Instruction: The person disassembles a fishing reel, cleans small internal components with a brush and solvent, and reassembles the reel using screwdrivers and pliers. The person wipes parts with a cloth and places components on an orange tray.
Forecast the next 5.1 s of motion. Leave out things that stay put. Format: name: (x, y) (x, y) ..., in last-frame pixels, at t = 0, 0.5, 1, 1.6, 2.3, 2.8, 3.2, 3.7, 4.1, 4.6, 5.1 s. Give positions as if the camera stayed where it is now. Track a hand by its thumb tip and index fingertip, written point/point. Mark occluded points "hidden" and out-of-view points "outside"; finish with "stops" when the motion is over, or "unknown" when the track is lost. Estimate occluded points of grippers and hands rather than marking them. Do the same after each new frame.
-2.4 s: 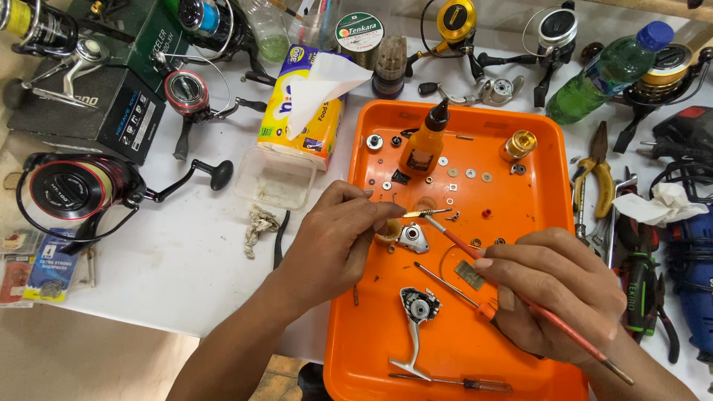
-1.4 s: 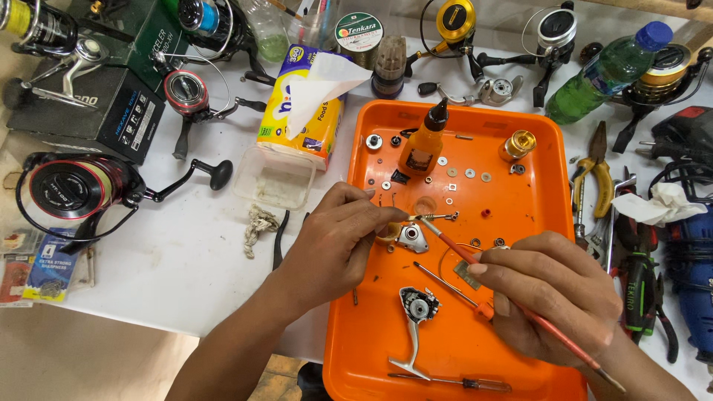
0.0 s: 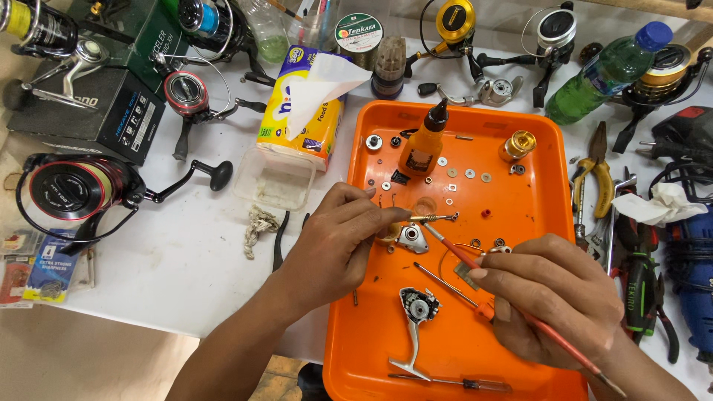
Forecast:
red-handled paintbrush: (524, 313) (534, 311) (529, 316) (531, 314) (531, 315) (538, 315) (531, 317) (526, 316) (518, 318) (523, 317) (537, 319)
left hand: (364, 229)/(408, 213) (370, 227)/(409, 219) (372, 229)/(409, 219) (371, 228)/(410, 220) (373, 226)/(408, 222) (371, 226)/(409, 220) (373, 228)/(410, 219) (373, 227)/(409, 219) (372, 230)/(409, 220) (377, 230)/(412, 222) (381, 231)/(411, 224)
right hand: (497, 299)/(482, 274) (521, 286)/(495, 273) (512, 297)/(486, 278) (510, 300)/(487, 276) (510, 297)/(493, 279) (524, 282)/(494, 277) (517, 287)/(490, 279) (507, 295)/(482, 276) (503, 297)/(478, 281) (508, 300)/(482, 280) (526, 281)/(493, 284)

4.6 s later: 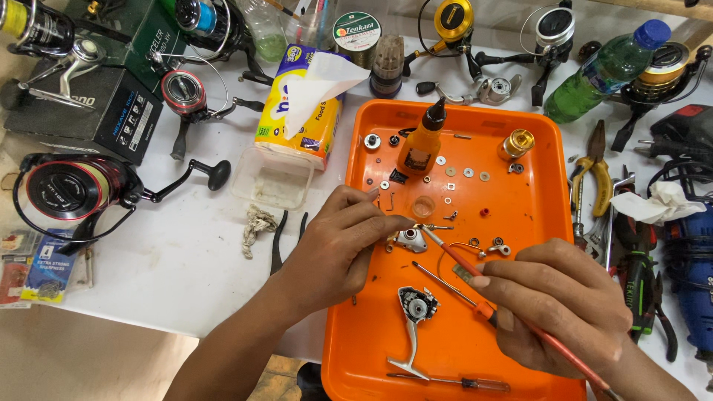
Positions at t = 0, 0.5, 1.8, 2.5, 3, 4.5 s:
red-handled paintbrush: (520, 316) (534, 319) (546, 304) (545, 312) (523, 319) (537, 321)
right hand: (505, 299)/(480, 279) (523, 281)/(491, 283) (523, 283)/(500, 271) (522, 285)/(497, 278) (509, 293)/(480, 280) (520, 290)/(490, 283)

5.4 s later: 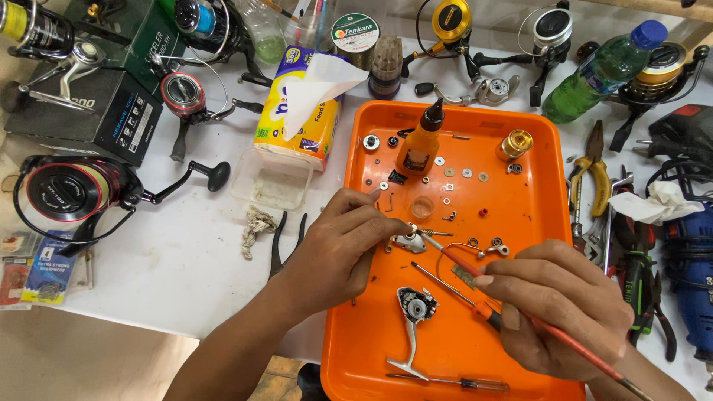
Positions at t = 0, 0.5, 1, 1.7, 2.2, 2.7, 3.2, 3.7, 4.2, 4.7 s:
red-handled paintbrush: (531, 319) (520, 320) (523, 317) (544, 312) (613, 243) (569, 143) (558, 128) (551, 135) (553, 140) (557, 150)
thin brass and steel reel shaft: (426, 232) (426, 232) (424, 233) (422, 233) (399, 202) (404, 209) (415, 217) (417, 232) (418, 252) (389, 251)
left hand: (381, 231)/(407, 228) (378, 233)/(406, 230) (377, 232)/(404, 231) (375, 230)/(405, 231) (335, 211)/(373, 203) (345, 215)/(381, 210) (358, 221)/(391, 208) (373, 222)/(394, 190) (381, 231)/(400, 191) (356, 224)/(374, 175)
right hand: (510, 295)/(490, 282) (499, 295)/(474, 283) (500, 292)/(477, 284) (519, 288)/(494, 279) (609, 247)/(587, 220) (576, 163)/(559, 145) (566, 140)/(558, 128) (550, 140)/(554, 133) (545, 142)/(560, 124) (546, 157)/(555, 147)

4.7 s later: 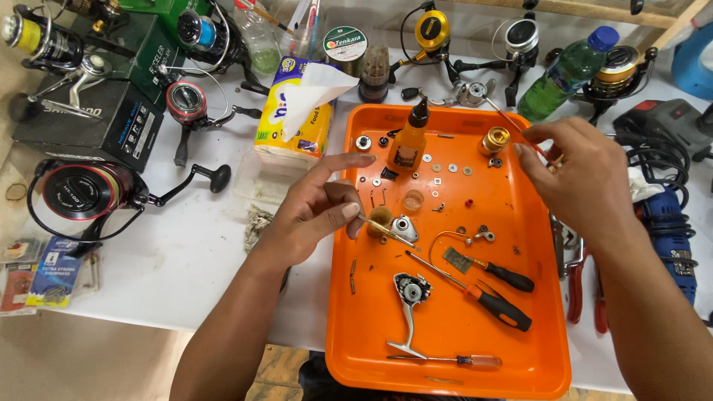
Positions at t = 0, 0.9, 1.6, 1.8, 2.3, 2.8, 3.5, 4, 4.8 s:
thin brass and steel reel shaft: (385, 231) (414, 293) (418, 316) (420, 315) (421, 313) (436, 303) (439, 297) (460, 288) (506, 255)
crumpled white tissue: (643, 185) (606, 176) (445, 238) (449, 237) (550, 199) (576, 200) (596, 202) stops
open silver reel body: (410, 299) (410, 299) (410, 299) (410, 299) (410, 299) (410, 299) (410, 299) (410, 299) (408, 318)
left hand: (355, 206)/(369, 164) (395, 257)/(426, 208) (396, 278)/(434, 225) (399, 276)/(437, 227) (405, 272)/(438, 214) (414, 268)/(446, 221) (417, 261)/(444, 214) (420, 255)/(431, 224) (422, 311)/(424, 284)
right hand: (520, 146)/(527, 138) (626, 174)/(635, 169) (448, 222)/(430, 211) (449, 215)/(429, 217) (576, 177)/(576, 207) (531, 217)/(537, 200) (420, 274)/(428, 269) (452, 259)/(455, 264) (518, 224)/(521, 227)

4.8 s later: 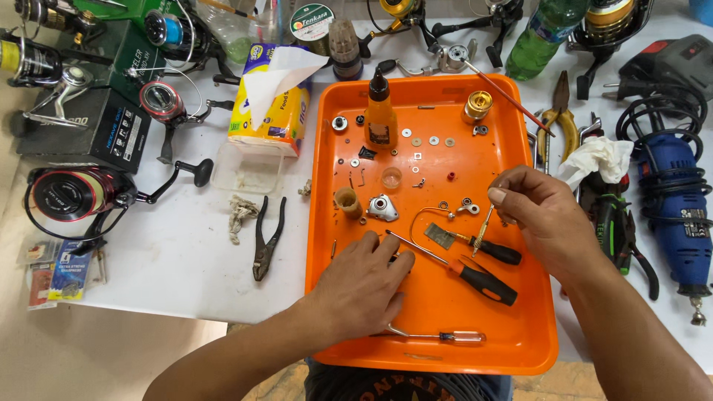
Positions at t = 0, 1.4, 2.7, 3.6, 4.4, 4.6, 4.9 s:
thin brass and steel reel shaft: (483, 228) (461, 224) (431, 218) (427, 219) (423, 208) stops
open silver reel body: (387, 301) (427, 262) (413, 250) (412, 247) (413, 239) stops
left hand: (400, 292)/(401, 265) (433, 273)/(438, 252) (406, 241)/(414, 230) (401, 234)/(411, 227) (397, 246)/(425, 212) stops
right hand: (493, 193)/(498, 196) (488, 198)/(485, 202) (451, 191)/(453, 195) (441, 198)/(445, 202) (431, 182)/(431, 190) stops

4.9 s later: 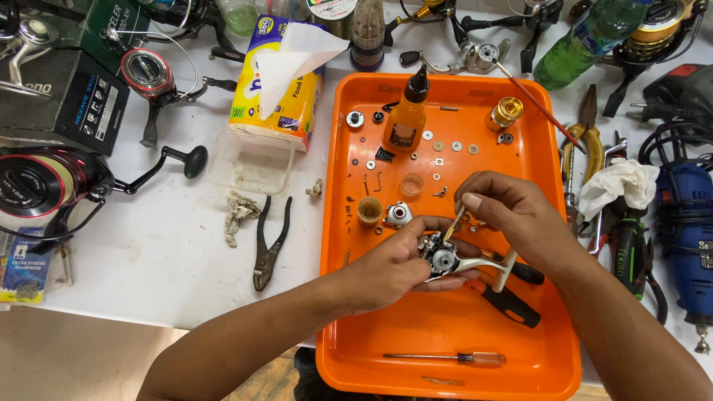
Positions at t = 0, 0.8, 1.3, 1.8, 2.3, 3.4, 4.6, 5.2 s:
thin brass and steel reel shaft: (453, 224) (455, 232) (455, 236) (456, 236) (462, 233) (463, 239) (444, 220) (448, 245)
crumpled white tissue: (618, 185) (618, 185) (618, 185) (618, 185) (618, 185) (618, 185) (617, 192) (460, 276)
open silver reel body: (447, 261) (447, 269) (448, 271) (448, 269) (451, 267) (449, 272) (443, 262) (429, 262)
left hand: (432, 267)/(461, 232) (429, 277)/(464, 232) (430, 279)/(464, 235) (429, 284)/(465, 232) (431, 283)/(469, 234) (428, 286)/(473, 243) (442, 245)/(445, 239) (457, 265)/(449, 259)
right hand: (467, 198)/(463, 210) (460, 200)/(468, 226) (458, 205)/(477, 234) (462, 202)/(472, 235) (467, 200)/(467, 227) (469, 207)/(471, 232) (627, 189)/(644, 179) (467, 272)/(464, 265)

